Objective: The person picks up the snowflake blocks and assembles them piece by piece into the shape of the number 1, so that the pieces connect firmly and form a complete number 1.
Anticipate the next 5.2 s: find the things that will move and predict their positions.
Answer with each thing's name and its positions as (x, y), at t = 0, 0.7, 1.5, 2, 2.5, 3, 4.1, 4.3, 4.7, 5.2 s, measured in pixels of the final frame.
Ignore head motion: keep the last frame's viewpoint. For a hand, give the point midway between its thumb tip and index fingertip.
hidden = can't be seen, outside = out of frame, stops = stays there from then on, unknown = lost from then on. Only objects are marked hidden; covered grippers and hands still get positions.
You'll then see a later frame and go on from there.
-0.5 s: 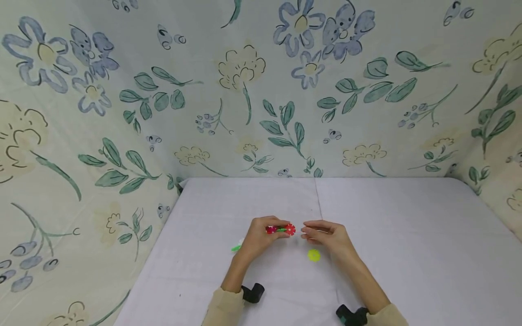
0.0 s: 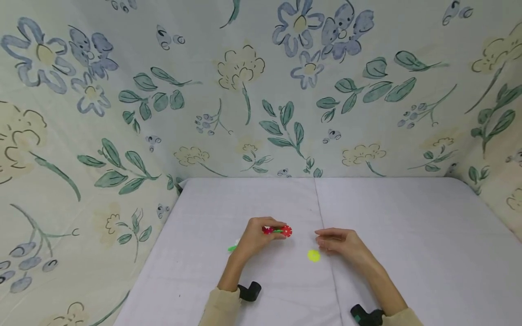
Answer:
yellow snowflake block: (314, 255) (313, 256) (312, 254) (311, 242) (309, 230) (302, 228) (296, 230) (297, 231) (299, 228) (301, 228)
multicolored snowflake block chain: (268, 230) (266, 230) (266, 230) (266, 230) (269, 231) (269, 230) (269, 230) (270, 230) (271, 230) (277, 238)
right hand: (322, 238) (320, 251) (319, 254) (318, 243) (316, 229) (308, 228) (301, 231) (301, 232) (302, 230) (305, 229)

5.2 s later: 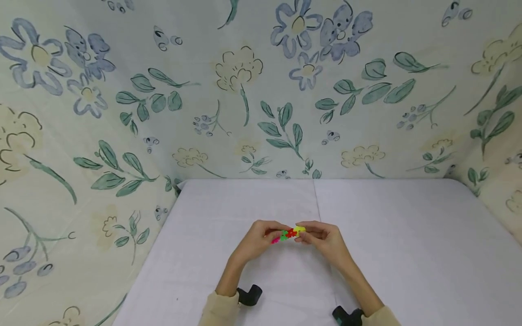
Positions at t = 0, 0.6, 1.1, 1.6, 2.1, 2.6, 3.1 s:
yellow snowflake block: (299, 230) (296, 212) (288, 206) (294, 204) (297, 202) (295, 205) (292, 209)
multicolored snowflake block chain: (276, 240) (278, 242) (282, 241) (288, 238) stops
left hand: (292, 234) (293, 222) (288, 215) (292, 219) (293, 225) (293, 227) (290, 230)

